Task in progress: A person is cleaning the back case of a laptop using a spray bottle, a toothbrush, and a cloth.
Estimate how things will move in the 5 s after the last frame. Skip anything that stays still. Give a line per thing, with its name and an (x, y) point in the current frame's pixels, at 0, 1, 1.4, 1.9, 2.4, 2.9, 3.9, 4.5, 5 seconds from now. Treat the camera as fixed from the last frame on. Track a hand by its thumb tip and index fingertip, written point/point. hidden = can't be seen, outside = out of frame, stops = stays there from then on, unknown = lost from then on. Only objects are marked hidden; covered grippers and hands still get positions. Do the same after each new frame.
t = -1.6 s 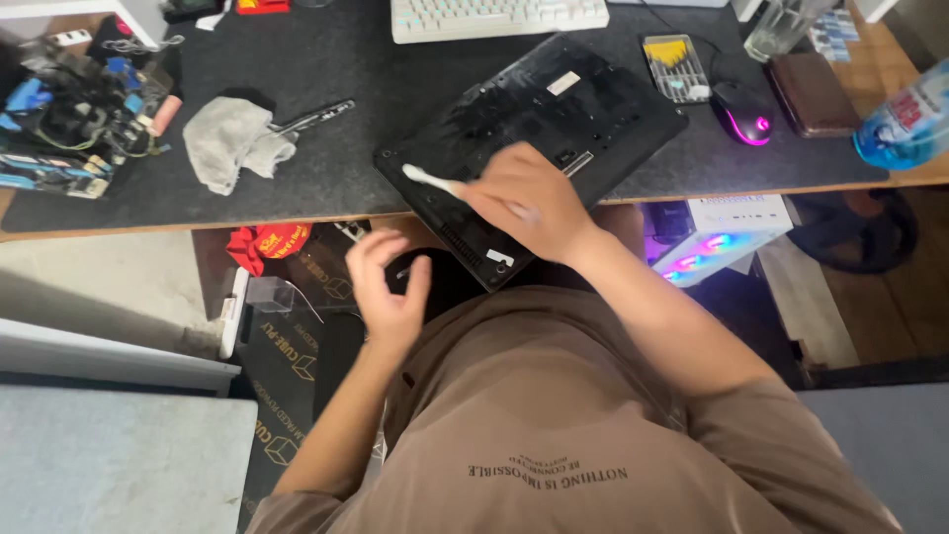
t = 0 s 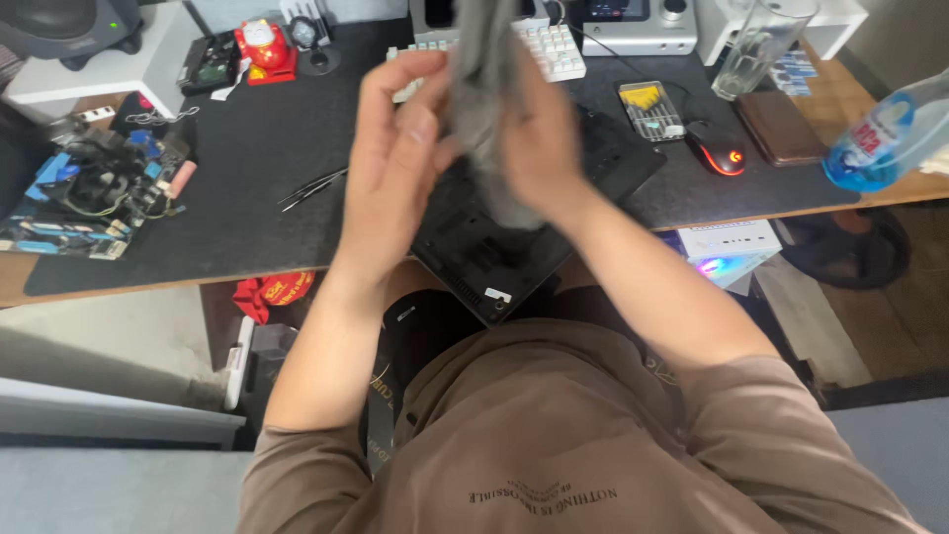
black laptop: (526, 208) (526, 208) (526, 208) (526, 208) (507, 185) (506, 176) (504, 186) (503, 187) (501, 204)
grey cloth: (486, 104) (530, 203) (541, 227) (573, 154) (500, 170) (466, 215) (450, 245) (473, 252) (435, 218)

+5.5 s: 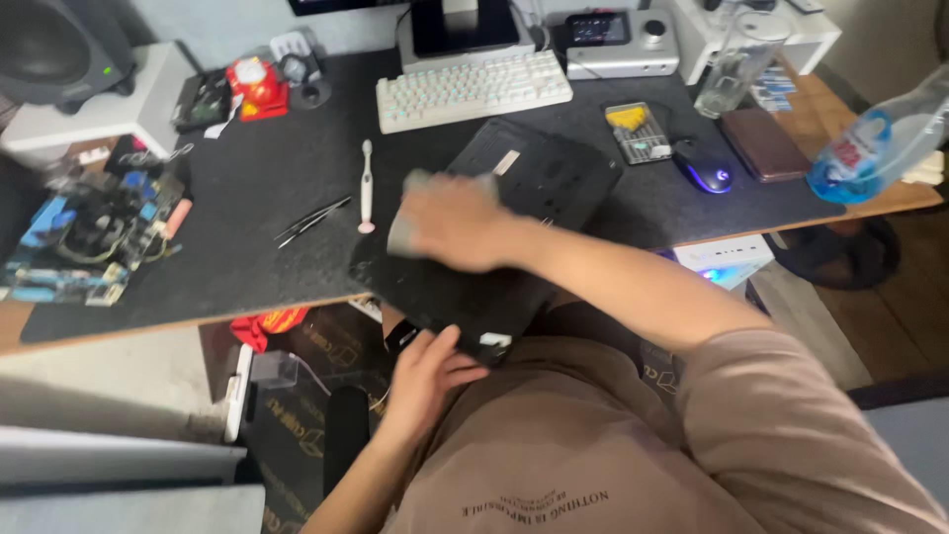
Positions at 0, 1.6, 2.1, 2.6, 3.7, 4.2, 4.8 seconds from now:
black laptop: (486, 240) (504, 223) (512, 223) stops
white and pink toothbrush: (366, 187) (379, 142) (317, 112) (360, 230) (359, 238) (466, 236) (520, 233)
grey cloth: (437, 215) (674, 195) stops
spray bottle of blue cleaner: (875, 148) (875, 148) hidden hidden (740, 267) (809, 205) (892, 128)
left hand: (457, 337)/(464, 339) (362, 182)/(408, 143) (320, 125)/(318, 120) (367, 265)/(372, 259) (359, 263)/(353, 260) (469, 309)/(478, 301) (532, 305)/(542, 305)
right hand: (422, 242)/(421, 219) (590, 303)/(598, 240) unknown

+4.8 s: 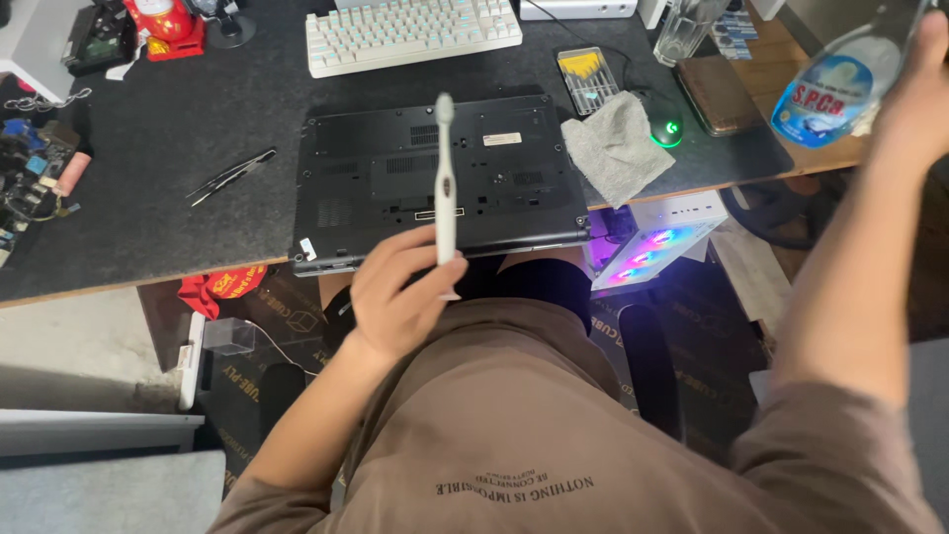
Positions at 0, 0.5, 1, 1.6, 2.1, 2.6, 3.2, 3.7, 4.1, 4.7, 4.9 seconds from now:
white and pink toothbrush: (445, 193) (565, 220) (406, 188) (620, 170) (550, 212) (575, 203) (544, 223) (526, 199) (482, 167) stops
spray bottle of blue cleaner: (842, 82) (835, 100) stops
left hand: (455, 271)/(466, 270) (543, 318)/(557, 307) (456, 278)/(463, 275) (384, 235)/(367, 195) (412, 281)/(379, 226) (414, 286)/(380, 231) (413, 283)/(380, 228) (389, 273)/(371, 223) (378, 165)/(368, 152) (343, 13)/(327, 45) (338, 8)/(324, 43)
right hand: (934, 15)/(931, 24) (608, 229)/(555, 216) (524, 240)/(514, 212) (631, 231)/(644, 191) (565, 257)/(557, 242) (581, 241)/(579, 232) (561, 258)/(570, 261) (551, 229)/(543, 215) (499, 194)/(487, 171) (481, 19)/(525, 1) (477, 19)/(524, 13)

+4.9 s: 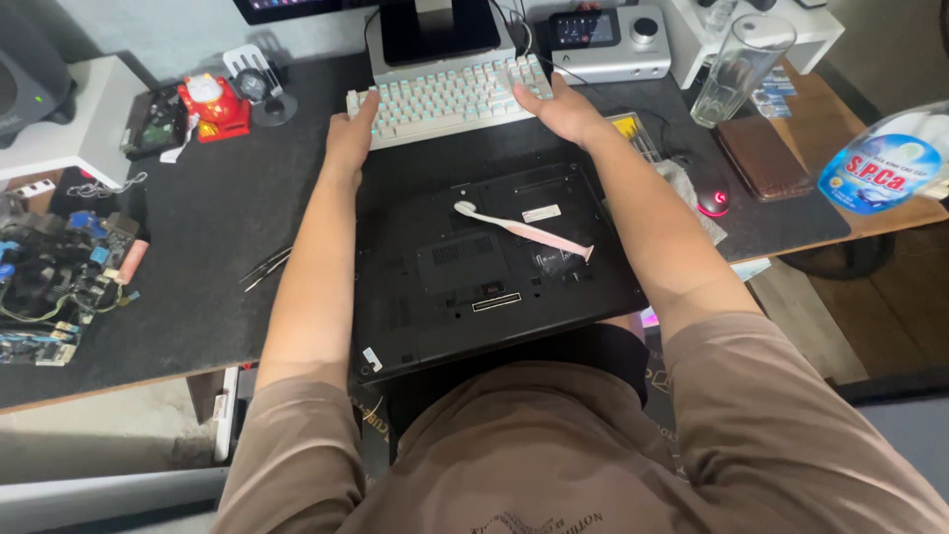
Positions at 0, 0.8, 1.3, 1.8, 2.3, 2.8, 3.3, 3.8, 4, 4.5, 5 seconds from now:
white keyboard: (449, 101) (463, 133) stops
left hand: (381, 92)/(363, 117) (432, 177)/(416, 146) (441, 183)/(427, 146) (441, 180)/(410, 141) (438, 180)/(405, 146) (444, 180)/(393, 130) (445, 183)/(378, 129) (437, 182)/(375, 114) (432, 182)/(374, 117) (428, 189)/(375, 124) (425, 192)/(371, 130)
right hand: (517, 94)/(560, 79) (463, 148)/(459, 119) (441, 165)/(442, 146) (447, 179)/(441, 152) (447, 181)/(439, 156) (457, 174)/(452, 144) (454, 161)/(465, 137) (515, 138)/(535, 96) (586, 134)/(610, 82) (726, 140)/(740, 126) (678, 189)/(698, 162)

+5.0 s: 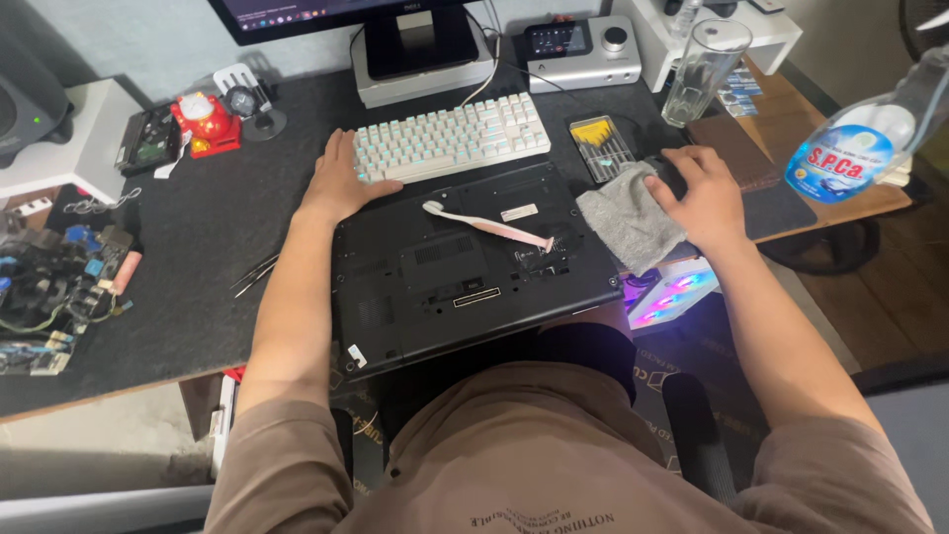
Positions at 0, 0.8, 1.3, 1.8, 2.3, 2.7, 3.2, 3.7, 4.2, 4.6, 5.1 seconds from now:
white keyboard: (448, 138) (448, 138) (448, 138) (448, 138) (448, 138) (448, 138) (448, 138) (438, 136) (427, 110) (425, 119) (425, 119)
left hand: (405, 198)/(352, 141) (404, 197)/(351, 143) (405, 195)/(351, 143) (405, 196)/(351, 140) (397, 195)/(348, 142) (417, 207)/(400, 179) outside (391, 185)/(390, 203) (400, 175)/(376, 149) (401, 199)/(386, 174) (441, 343)/(411, 295)
right hand: (648, 185)/(665, 159) (648, 190)/(654, 165) (646, 191)/(653, 165) (647, 188)/(657, 156) (652, 177)/(668, 147) (648, 179)/(658, 148) (645, 179)/(654, 148) (535, 150)/(549, 150) (482, 150)/(503, 140) (498, 187)/(499, 164) (511, 227)/(508, 211)

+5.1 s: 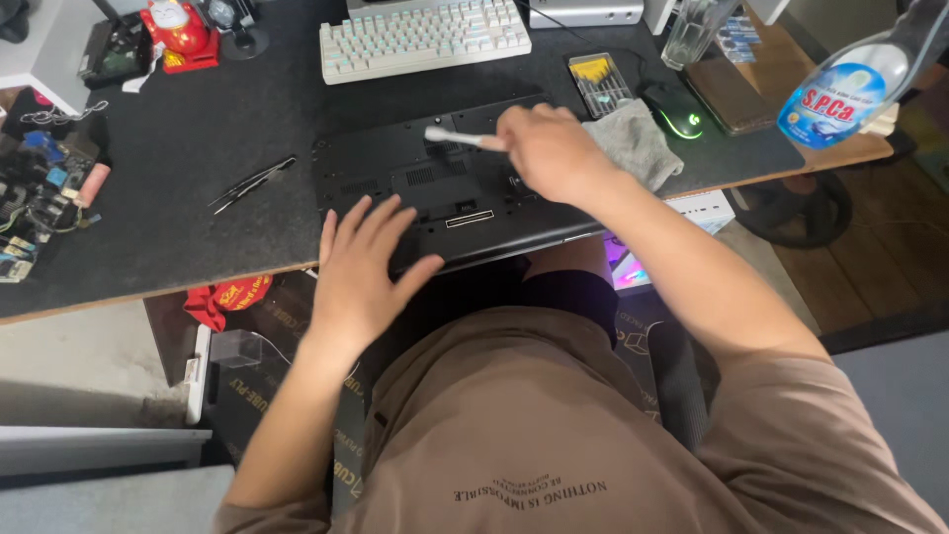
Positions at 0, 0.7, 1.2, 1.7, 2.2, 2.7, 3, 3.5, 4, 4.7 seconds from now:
white and pink toothbrush: (486, 142) (571, 203) (580, 214) (607, 201) (606, 203) (658, 209) (662, 227) (587, 282) (572, 283) (563, 276)
left hand: (439, 266)/(410, 217) (410, 255)/(377, 217) (405, 252)/(372, 220) (404, 252)/(373, 221) (404, 254)/(372, 223) (406, 261)/(379, 237) (565, 281)/(582, 296) (514, 298)/(528, 346) (503, 306)/(521, 357) (510, 329)/(521, 357)
right hand: (513, 161)/(511, 146) (600, 236)/(589, 236) (609, 231)/(599, 227) (620, 228)/(612, 220) (627, 233)/(619, 232) (636, 295)/(648, 234) (734, 237)/(688, 203) (609, 279)/(585, 273) (605, 267)/(581, 273) (590, 257)/(575, 277)

